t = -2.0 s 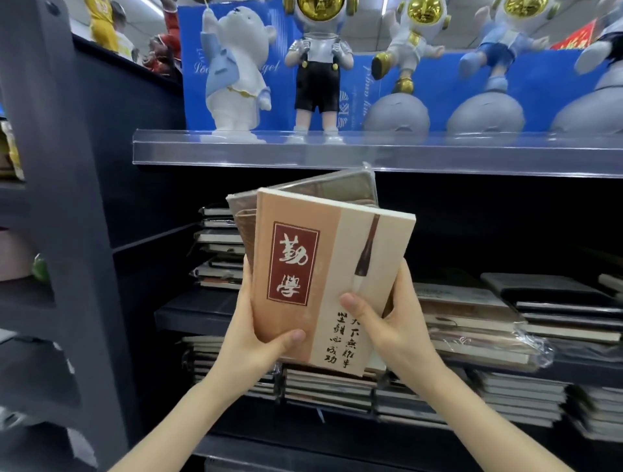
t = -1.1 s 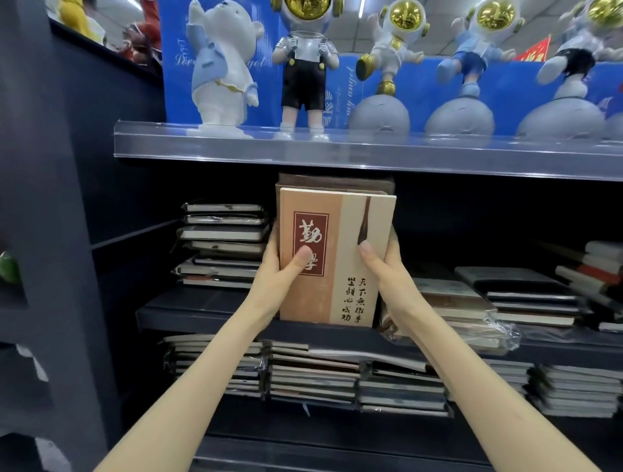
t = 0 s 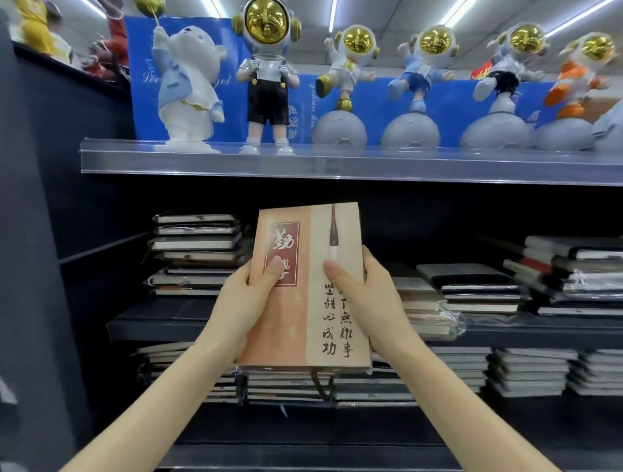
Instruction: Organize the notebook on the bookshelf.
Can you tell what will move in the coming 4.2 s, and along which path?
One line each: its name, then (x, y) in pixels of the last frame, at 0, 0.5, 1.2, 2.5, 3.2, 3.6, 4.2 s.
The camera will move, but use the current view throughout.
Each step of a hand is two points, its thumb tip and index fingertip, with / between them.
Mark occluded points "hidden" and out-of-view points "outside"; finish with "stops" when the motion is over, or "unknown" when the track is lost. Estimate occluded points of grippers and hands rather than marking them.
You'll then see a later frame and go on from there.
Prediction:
tan calligraphy notebook: (308, 284) (387, 250) (387, 257) (305, 263) (314, 316) stops
bunch of tan-brown plastic-wrapped notebooks: (308, 368) (391, 300) (389, 289) (408, 280) stops
stack of dark gray plastic-wrapped notebooks: (197, 233) (197, 233) (197, 233) (197, 233) (197, 233) (194, 234) (193, 258)
left hand: (284, 254)/(285, 263) (372, 233)/(355, 250) (347, 236)/(346, 266) (271, 253)/(289, 253) (176, 248)/(155, 217) (185, 233)/(160, 211) (165, 227)/(184, 246)
right hand: (325, 260)/(329, 250) (400, 235)/(404, 249) (402, 281)/(392, 255) (334, 273)/(328, 264) (231, 241)/(241, 214) (198, 248)/(223, 212) (215, 290)/(224, 242)

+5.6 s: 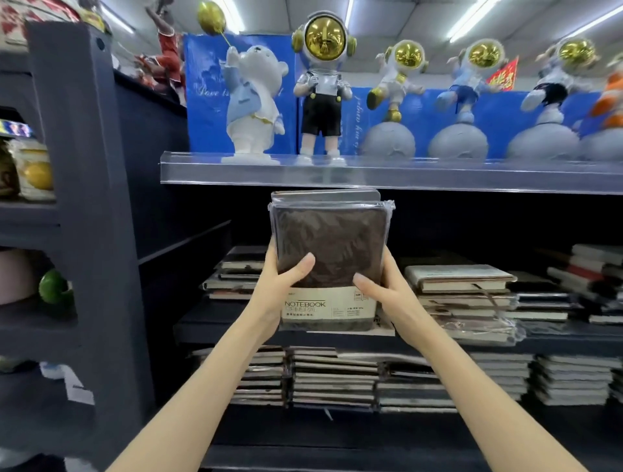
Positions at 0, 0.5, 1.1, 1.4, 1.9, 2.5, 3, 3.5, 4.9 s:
stack of dark gray plastic-wrapped notebooks: (329, 260) (332, 262) (332, 265) (368, 297) (479, 294) (470, 266) (471, 268) (471, 269) (449, 253)
left hand: (323, 257)/(297, 232) (331, 267)/(301, 225) (324, 272)/(313, 263) (362, 282)/(358, 305) (470, 280)/(462, 278) (475, 253)/(444, 242) (486, 280)/(444, 232) (479, 279)/(452, 237) (292, 292)/(276, 270)
right hand: (348, 276)/(359, 235) (342, 264)/(367, 221) (350, 252)/(367, 223) (409, 295)/(399, 270) (528, 266)/(517, 269) (492, 231)/(487, 241) (507, 235)/(498, 256) (517, 298)/(511, 243) (351, 281)/(351, 265)

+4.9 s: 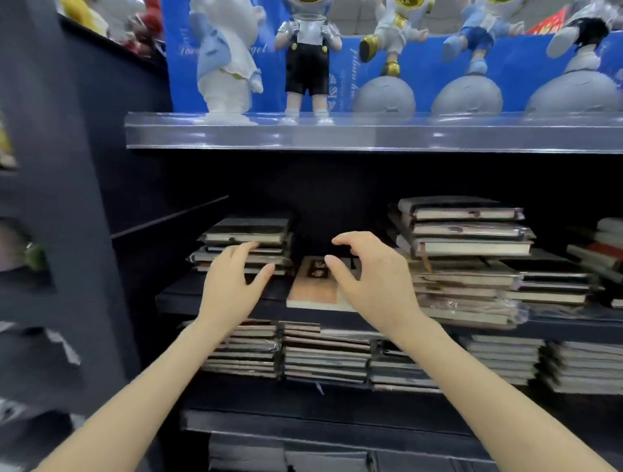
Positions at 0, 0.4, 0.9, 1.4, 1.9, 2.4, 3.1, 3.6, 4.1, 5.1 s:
bunch of wrapped notebooks with brown top cover: (247, 234) (253, 235) (270, 236) (289, 240) (310, 241) (332, 256) (355, 272) stops
bunch of large black wrapped B5 notebooks: (243, 262) (243, 262) (243, 262) (243, 262) (243, 262) (243, 262) (242, 254) (237, 256) (231, 252) (102, 463)
left hand: (272, 265)/(257, 243) (224, 237)/(208, 222) (220, 265)/(240, 232) (215, 246)/(212, 242) (222, 253)/(211, 248) (287, 249)/(286, 227) (223, 245)/(214, 246) (222, 249)/(217, 249) (217, 230)/(212, 231) outside
right hand: (327, 254)/(330, 237) (262, 218)/(280, 218) (284, 226)/(292, 231) (303, 232)/(310, 243) (316, 233)/(324, 237) (344, 243)/(356, 247) (261, 243)/(268, 231) (256, 254)/(262, 248) (248, 248)/(257, 253) (193, 378)/(217, 336)

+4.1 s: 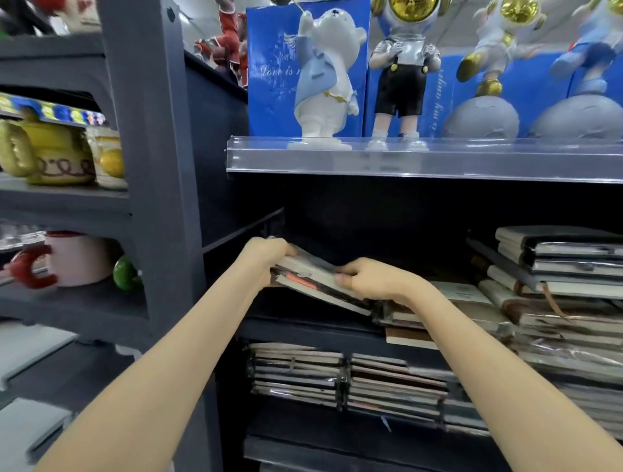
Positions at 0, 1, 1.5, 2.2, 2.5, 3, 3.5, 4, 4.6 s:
bunch of large black wrapped B5 notebooks: (313, 277) outside (316, 267) (310, 247) (313, 246) (300, 302) (312, 333) (301, 326) (303, 304)
left hand: (297, 253)/(289, 253) outside (258, 286)/(216, 230) (282, 256)/(256, 223) (284, 268)/(255, 233) (262, 293)/(248, 270) (284, 292)/(266, 293) (283, 297)/(270, 288) (295, 327)/(304, 289)
right hand: (330, 274)/(333, 277) (353, 447)/(355, 389) (357, 297)/(421, 206) (336, 270)/(382, 217) (332, 274)/(378, 224) (338, 298)/(386, 242) (329, 305)/(346, 278) (314, 367)/(307, 312) (314, 329)/(306, 289)

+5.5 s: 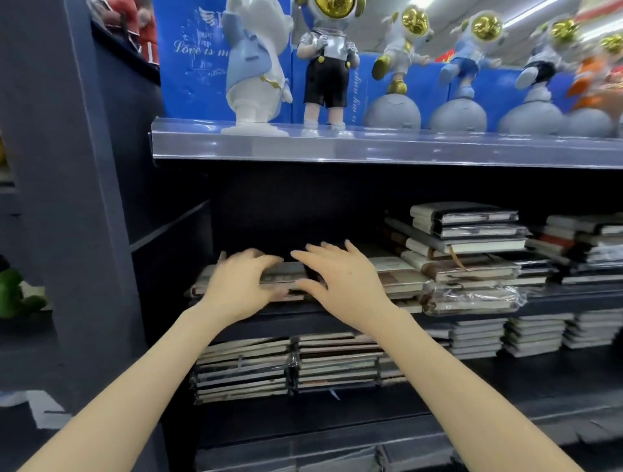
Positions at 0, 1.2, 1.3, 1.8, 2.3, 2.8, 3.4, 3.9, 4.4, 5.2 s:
bunch of wrapped notebooks with brown top cover: (389, 274) (389, 273) (380, 275) (375, 271) (364, 269) (362, 266) (363, 268) (367, 275) stops
left hand: (292, 286)/(285, 254) (375, 311)/(355, 246) (368, 312)/(342, 246) (354, 315)/(321, 260) (352, 316)/(316, 268) (355, 282)/(320, 262) (346, 287)/(328, 270) (350, 305)/(322, 256) (340, 265)/(327, 254) (361, 289)/(336, 254)
right hand: (297, 277)/(293, 246) (401, 294)/(400, 274) (382, 288)/(375, 268) (366, 297)/(352, 255) (353, 284)/(349, 262) (357, 282)/(344, 249) (355, 281)/(347, 259) (358, 289)/(342, 253) (358, 287)/(348, 261) (329, 248)/(335, 249)

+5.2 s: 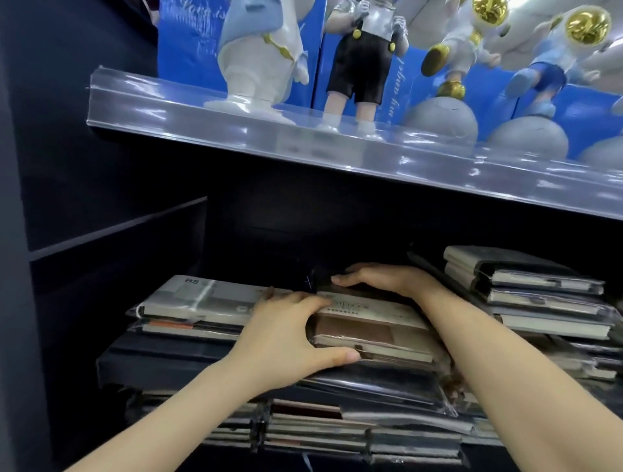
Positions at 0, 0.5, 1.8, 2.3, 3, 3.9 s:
bunch of wrapped notebooks with brown top cover: (375, 326) (374, 343) (377, 356) (390, 356) (384, 357) (376, 326)
left hand: (361, 353)/(337, 292) (363, 417)/(339, 304) (338, 398)/(292, 323) (338, 392)/(303, 328) (346, 399)/(322, 354) (352, 393)/(312, 336)
right hand: (331, 279)/(340, 280) (328, 283)/(346, 298) (388, 377)/(356, 337) (421, 410)/(388, 332) (421, 411)/(382, 331) (390, 359)/(373, 295)

